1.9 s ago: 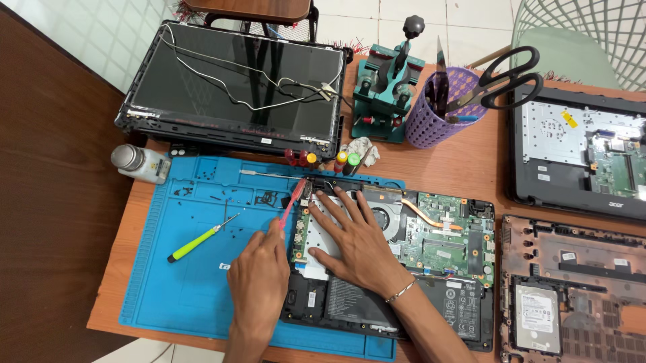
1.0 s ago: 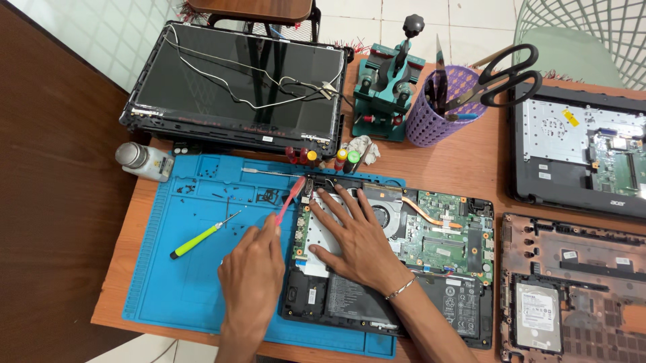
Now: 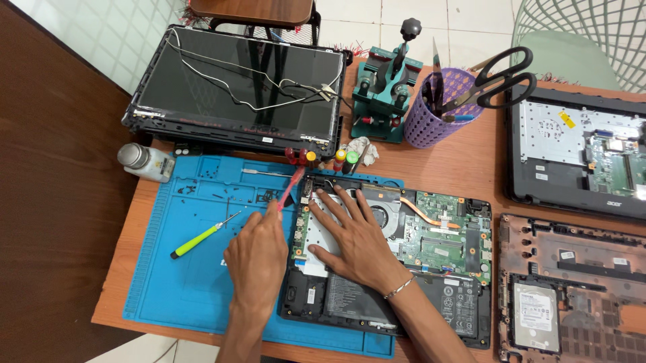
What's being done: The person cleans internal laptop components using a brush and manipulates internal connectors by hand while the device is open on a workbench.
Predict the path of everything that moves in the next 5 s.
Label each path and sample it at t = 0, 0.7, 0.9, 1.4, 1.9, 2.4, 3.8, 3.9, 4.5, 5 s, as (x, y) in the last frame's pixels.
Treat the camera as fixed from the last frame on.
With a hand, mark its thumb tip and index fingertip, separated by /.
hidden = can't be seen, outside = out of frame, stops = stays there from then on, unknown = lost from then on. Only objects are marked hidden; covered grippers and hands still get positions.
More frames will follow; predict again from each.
pink toothbrush: (286, 195) (287, 196) (290, 197) (295, 207) (293, 207) (298, 204) stops
left hand: (277, 216)/(271, 202) (275, 217)/(272, 206) (277, 219)/(275, 204) (278, 231)/(278, 216) (277, 229)/(276, 217) (282, 219)/(280, 219) (288, 226)/(285, 209) (286, 230)/(284, 213) (289, 226)/(288, 207) (286, 230)/(283, 214)
right hand: (310, 248)/(311, 201) (311, 248)/(311, 201) (310, 247)/(310, 200) (312, 248)/(312, 204) (321, 243)/(323, 204) (324, 241)/(324, 206) (328, 239)/(328, 205) stops

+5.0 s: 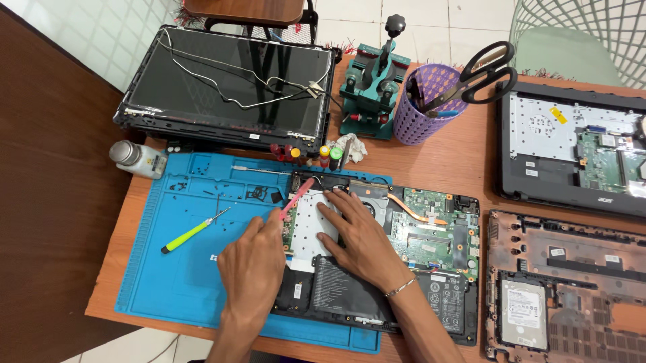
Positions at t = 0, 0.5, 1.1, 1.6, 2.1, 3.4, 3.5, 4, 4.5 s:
pink toothbrush: (292, 203) (297, 211) (280, 215) (277, 224) (268, 226) (269, 230) (265, 233) (269, 231) (271, 228)
left hand: (276, 228)/(273, 213) (280, 237)/(280, 219) (264, 243)/(264, 227) (257, 254)/(256, 236) (253, 255)/(251, 240) (252, 259)/(251, 244) (246, 262)/(246, 247) (250, 259)/(247, 244) (254, 260)/(251, 241)

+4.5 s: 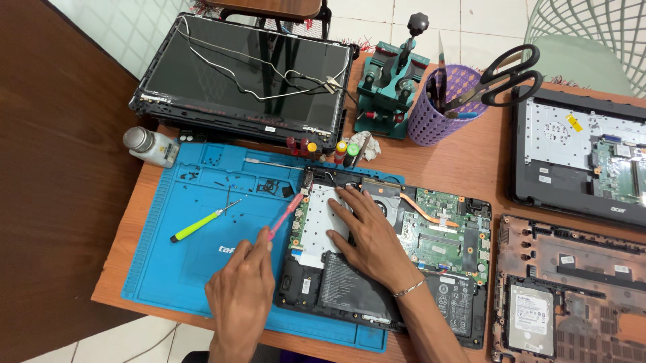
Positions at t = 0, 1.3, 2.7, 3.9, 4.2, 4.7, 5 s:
pink toothbrush: (283, 219) (288, 211) (291, 189) (296, 200) (295, 199) (297, 191) (296, 187)
left hand: (265, 249)/(262, 231) (272, 240)/(272, 222) (281, 209)/(280, 196) (278, 224)/(277, 210) (279, 222)/(278, 207) (281, 212)/(281, 196) (277, 202)/(281, 188)

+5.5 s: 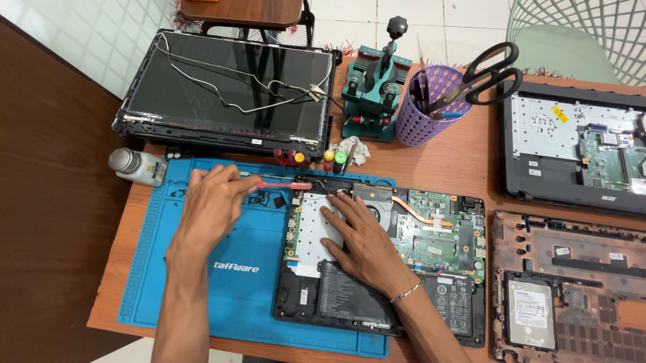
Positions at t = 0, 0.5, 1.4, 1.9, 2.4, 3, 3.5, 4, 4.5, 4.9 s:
pink toothbrush: (276, 186) (284, 186) (265, 259) (257, 279) (261, 290) (261, 285) (262, 285) (269, 282) (282, 287) (284, 293)
left hand: (247, 192)/(258, 180) (258, 190)/(268, 180) (238, 273)/(244, 259) (230, 297)/(237, 279) (235, 317)/(240, 295) (237, 309)/(240, 292) (236, 310)/(241, 287) (236, 298)/(245, 282) (238, 323)/(253, 295) (241, 331)/(257, 297)
right hand: (324, 242)/(324, 209) (324, 242)/(323, 208) (323, 252)/(319, 219) (319, 307)/(314, 262) (319, 311)/(314, 266) (319, 309)/(314, 266) (318, 310)/(314, 266) (320, 307)/(316, 263) stops

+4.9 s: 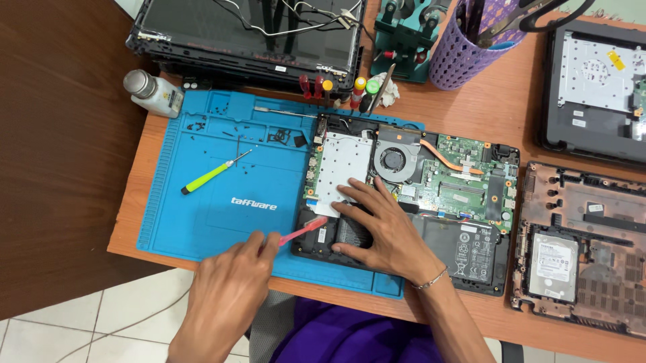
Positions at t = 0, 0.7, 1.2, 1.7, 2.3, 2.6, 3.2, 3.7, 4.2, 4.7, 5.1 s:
pink toothbrush: (296, 235) (303, 234) (297, 244) (296, 244) (299, 251) (293, 259) (292, 272) (295, 273) (294, 269) (269, 179) (281, 162)
left hand: (251, 268)/(267, 237) (274, 257)/(276, 237) (268, 262)/(276, 245) (264, 265)/(274, 244) (267, 272)/(277, 250) (262, 282)/(272, 258) (262, 297)/(269, 272) (270, 299)/(277, 272) (266, 292)/(274, 266) (269, 198)/(278, 196) (278, 184)/(290, 191)
right hand: (333, 250)/(332, 204) (333, 252)/(334, 200) (334, 259)/(336, 198) (335, 261)/(336, 199) (337, 260)/(337, 198) (337, 260)/(337, 198) (339, 263)/(333, 204) (341, 272)/(330, 206) (343, 271)/(328, 206) (441, 205)/(466, 173) (462, 207)/(495, 179)

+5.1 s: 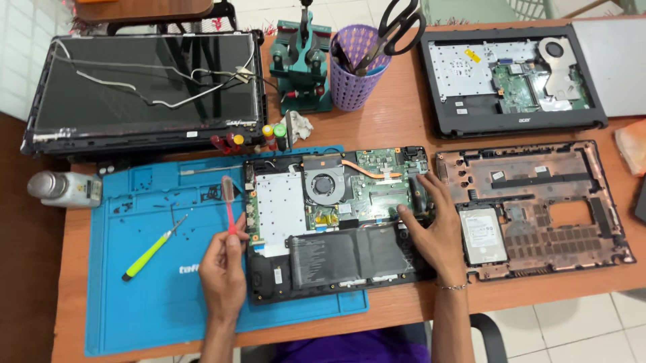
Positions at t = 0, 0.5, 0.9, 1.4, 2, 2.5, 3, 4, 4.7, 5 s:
pink toothbrush: (230, 214) (235, 212) (237, 213) (226, 213) (302, 231) (304, 226) (314, 221) (335, 220) (344, 215) (349, 218)
left hand: (232, 236)/(247, 238) (237, 235)/(251, 240) (240, 234)/(253, 239) (231, 234)/(242, 232) (261, 248)/(283, 223) (264, 238)/(286, 221) (273, 234)/(298, 216) (293, 236)/(317, 214) (305, 229)/(324, 211) (308, 232)/(330, 213)
right hand: (400, 208)/(419, 177) (409, 207)/(423, 172) (405, 210)/(421, 173) (390, 212)/(411, 175) (344, 270)/(345, 222) (352, 271)/(355, 222) (360, 276)/(364, 222) (380, 273)/(382, 218) (383, 267)/(387, 217) (387, 262)/(392, 218)

